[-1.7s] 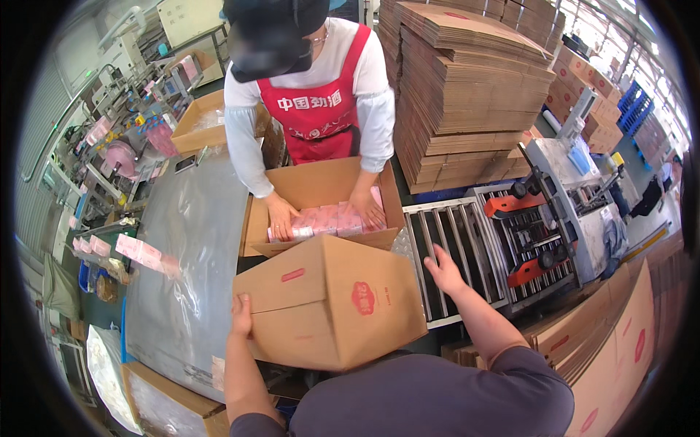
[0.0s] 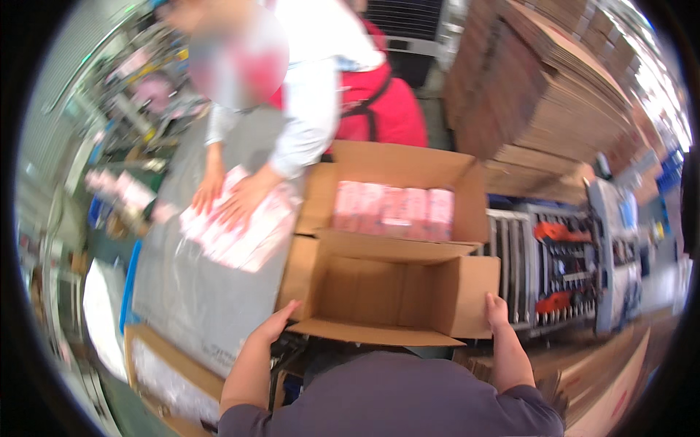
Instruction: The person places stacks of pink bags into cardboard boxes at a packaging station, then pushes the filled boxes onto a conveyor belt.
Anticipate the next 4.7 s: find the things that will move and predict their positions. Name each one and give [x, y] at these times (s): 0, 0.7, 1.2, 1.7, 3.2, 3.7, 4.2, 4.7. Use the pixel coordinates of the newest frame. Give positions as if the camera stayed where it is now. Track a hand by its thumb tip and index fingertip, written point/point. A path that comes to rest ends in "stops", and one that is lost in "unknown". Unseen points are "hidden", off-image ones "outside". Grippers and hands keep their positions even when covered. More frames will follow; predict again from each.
brown cardboard box: [385, 295] [367, 287] stops
small clear plastic hook: hidden hidden hidden [224, 389] [381, 292] [381, 292] [381, 292] hidden
left hand: [293, 303]/[303, 305] [195, 379]/[189, 378] [194, 366]/[182, 364] [198, 398]/[191, 395] [358, 328]/[356, 310] outside [161, 375]/[215, 369] [242, 330]/[238, 328]
right hand: [487, 295]/[484, 300] [455, 302]/[473, 278] [459, 299]/[476, 278] [455, 295]/[469, 277] [440, 314]/[461, 289] [450, 317]/[467, 288] [404, 296]/[416, 292] [268, 310]/[277, 308]

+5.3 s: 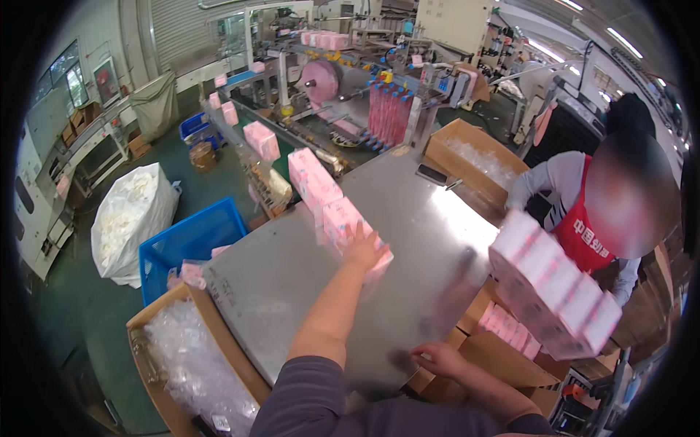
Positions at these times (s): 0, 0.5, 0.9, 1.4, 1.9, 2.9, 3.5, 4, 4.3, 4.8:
pink tissue pack: [355, 235] [411, 283] [425, 269] [433, 275] [444, 299] [443, 303] [444, 317] [452, 319] [569, 363] [505, 413]
pink tissue pack: [313, 178] [332, 196] [400, 282] [403, 282] [409, 305] [411, 314] [410, 315] [407, 323] [523, 366] [482, 404]
pink tissue pack: [261, 140] [261, 140] [261, 140] [377, 258] [384, 294] [384, 294] [379, 306] [373, 319] [475, 359] [459, 395]
pink tissue pack: [230, 113] [230, 113] [230, 113] [230, 113] [230, 113] [230, 113] [364, 274] [364, 305] [495, 333] [481, 384]
pink tissue pack: hidden [235, 102] [235, 102] [235, 102] [235, 102] [235, 102] [315, 267] [329, 296] [454, 314] [456, 372]
left hand: [391, 252]/[377, 233] [382, 221]/[370, 207] [398, 232]/[387, 209] [390, 321]/[389, 298] [379, 227]/[367, 200] [365, 267]/[356, 235] [312, 310]/[317, 300] [305, 284]/[309, 281] [380, 305]/[384, 301] [446, 386]/[454, 373]
right hand: [417, 356]/[416, 350] [410, 311]/[427, 284] [407, 300]/[418, 278] [410, 306]/[419, 285] [411, 328]/[420, 303] [412, 335]/[419, 312] [447, 315]/[455, 300] [457, 307]/[436, 308] [549, 350]/[533, 348] [497, 410]/[496, 410]

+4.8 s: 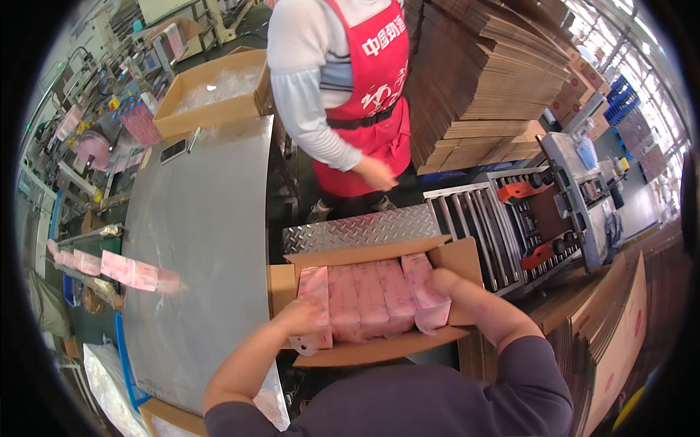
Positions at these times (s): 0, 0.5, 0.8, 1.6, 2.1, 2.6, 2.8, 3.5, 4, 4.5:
pink tissue pack: [424, 293] [419, 291] [408, 288] hidden hidden hidden hidden hidden hidden hidden
pink tissue pack: [396, 296] [399, 297] [377, 297] hidden hidden hidden hidden hidden hidden hidden
pink tissue pack: [345, 303] [346, 305] [312, 317] hidden hidden hidden hidden hidden hidden hidden
pink tissue pack: [313, 308] [322, 306] [300, 324] hidden hidden hidden hidden hidden hidden hidden
pink tissue pack: [129, 271] [129, 271] [129, 271] [231, 265] [221, 251] [217, 249] [217, 250] [226, 268] [221, 273] [239, 274]
pink tissue pack: [87, 262] [87, 262] [87, 262] [109, 276] [164, 283] [164, 283] [164, 283] [165, 307] [149, 309] [156, 303]
pink tissue pack: [66, 258] [66, 258] [66, 258] [66, 258] [107, 276] [172, 294] [172, 294] [172, 294] [172, 294] [175, 321]
pink tissue pack: hidden hidden [52, 276] [52, 276] [52, 276] [52, 276] [52, 276] [163, 333] [184, 334] [166, 337]
pink tissue pack: hidden hidden hidden hidden hidden hidden hidden hidden [91, 270] [132, 347]
left hand: [322, 323]/[324, 301] [348, 340]/[346, 314] [258, 299]/[244, 279] [143, 247]/[135, 245] [133, 251]/[125, 249] [163, 271]/[145, 255] [123, 245]/[112, 242] [215, 358]/[196, 339] [125, 255]/[119, 255] [163, 362]/[162, 352]
right hand: [425, 283]/[427, 281] [405, 332]/[395, 315] [390, 333]/[379, 317] [222, 297]/[212, 262] [200, 286]/[198, 257] [204, 281]/[198, 253] [202, 281]/[197, 254] [223, 304]/[215, 282] [225, 306]/[214, 284] [240, 264]/[245, 257]

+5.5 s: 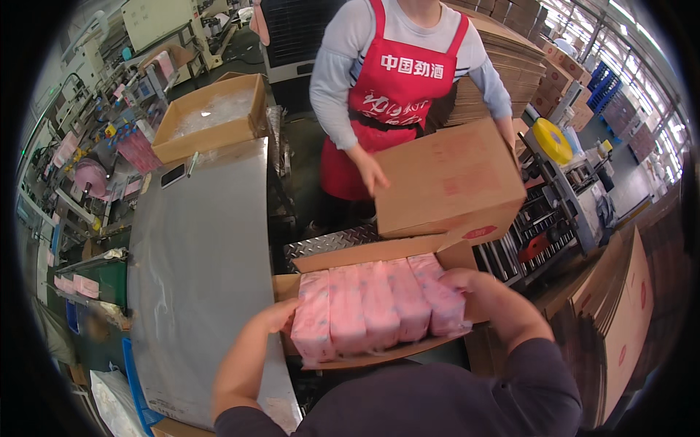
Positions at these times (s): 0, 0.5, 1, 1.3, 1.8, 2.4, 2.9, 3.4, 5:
brown cardboard box: [377, 306] [377, 306] [411, 302] [404, 293] [412, 294] [501, 215] [526, 210] [582, 240] hidden
brown cardboard box: [628, 322] [628, 322] [628, 322] [628, 322] [628, 322] [628, 322] [628, 322] [628, 322] [398, 303]
pink tissue pack: [440, 293] [455, 287] [454, 291] hidden hidden hidden hidden hidden hidden
pink tissue pack: [408, 300] [450, 284] [479, 262] [479, 262] hidden hidden hidden hidden hidden
pink tissue pack: [378, 306] [446, 275] [446, 275] [446, 275] hidden hidden hidden hidden hidden
pink tissue pack: [347, 310] [426, 279] [426, 279] [426, 279] hidden hidden hidden hidden hidden
pink tissue pack: [313, 317] [349, 309] [369, 306] hidden hidden hidden hidden hidden hidden
left hand: [310, 306]/[312, 301] [368, 338]/[362, 307] [377, 361]/[366, 331] [365, 320]/[338, 285] [341, 308]/[330, 303] [456, 231]/[442, 228] [405, 315]/[402, 322] [375, 310]/[371, 312] [373, 365]/[363, 358]
right hand: [436, 280]/[435, 283] [438, 322]/[430, 299] [452, 288]/[462, 264] [427, 269]/[429, 247] [429, 303]/[432, 281] [491, 229]/[493, 215] [505, 232]/[512, 221] [592, 344]/[613, 332] [476, 251]/[471, 234]

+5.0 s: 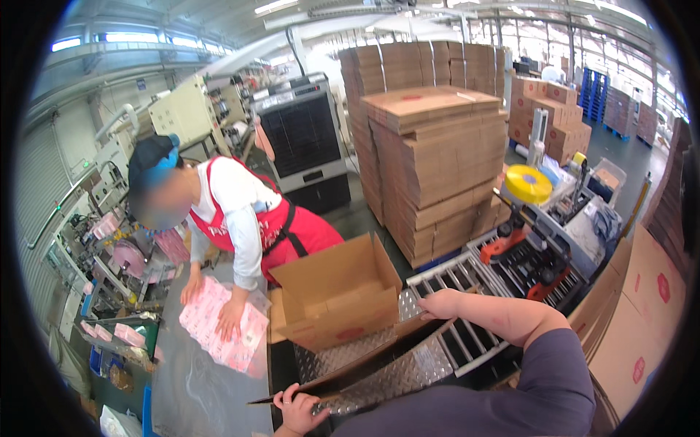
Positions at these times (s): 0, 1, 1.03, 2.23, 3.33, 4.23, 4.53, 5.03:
brown cardboard box: [355, 361] [400, 353] [400, 353] [380, 364] [349, 366] [339, 364] stops
left hand: [329, 407]/[318, 399] [387, 370]/[369, 349] [387, 369]/[367, 350] [324, 376]/[325, 372] [278, 409]/[274, 404] outside outside outside
right hand: [427, 314]/[424, 300] [423, 340]/[409, 329] [427, 346]/[413, 334] [371, 362]/[373, 339] [423, 362]/[434, 329] [427, 364]/[434, 326] [430, 365]/[435, 328] [423, 365]/[434, 347]

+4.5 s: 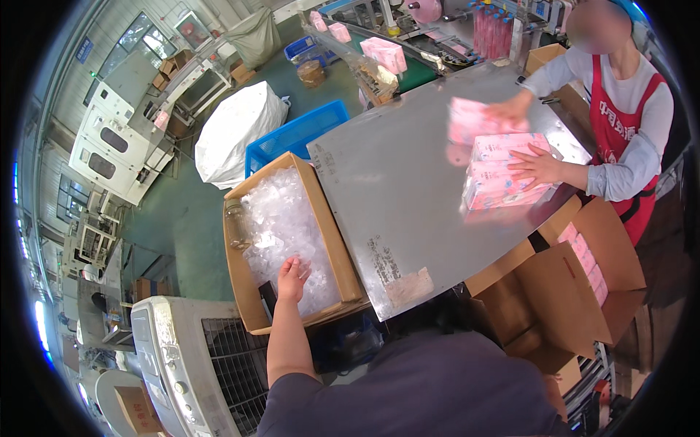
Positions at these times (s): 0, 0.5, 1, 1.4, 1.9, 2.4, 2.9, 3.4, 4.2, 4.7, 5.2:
small clear plastic hook: [300, 268] [363, 258] [541, 347] hidden hidden hidden hidden hidden hidden hidden hidden
pink tissue pack: hidden hidden hidden hidden [367, 53] [367, 53] [367, 53] [367, 53] [367, 53] [447, 96] [462, 99]
pink tissue pack: hidden hidden hidden hidden [331, 36] [331, 36] [331, 36] [331, 36] [331, 36] [331, 36] [433, 79]
left hand: [295, 259]/[298, 257] [358, 268]/[368, 257] [509, 340]/[516, 322] [501, 321]/[499, 311] [521, 322]/[524, 305] [286, 254]/[273, 259] [292, 202]/[283, 207] [318, 223]/[314, 212] [328, 267]/[316, 261] [488, 145]/[487, 129] [471, 110]/[464, 98]
right hand: [525, 382]/[559, 374] [525, 376]/[539, 375] [518, 376]/[541, 372] [521, 379]/[538, 375] [543, 381]/[555, 369] [564, 334]/[567, 328] [535, 302]/[538, 293] [513, 300]/[513, 292] [496, 285]/[494, 276] [485, 215]/[486, 204] [478, 206]/[494, 183]

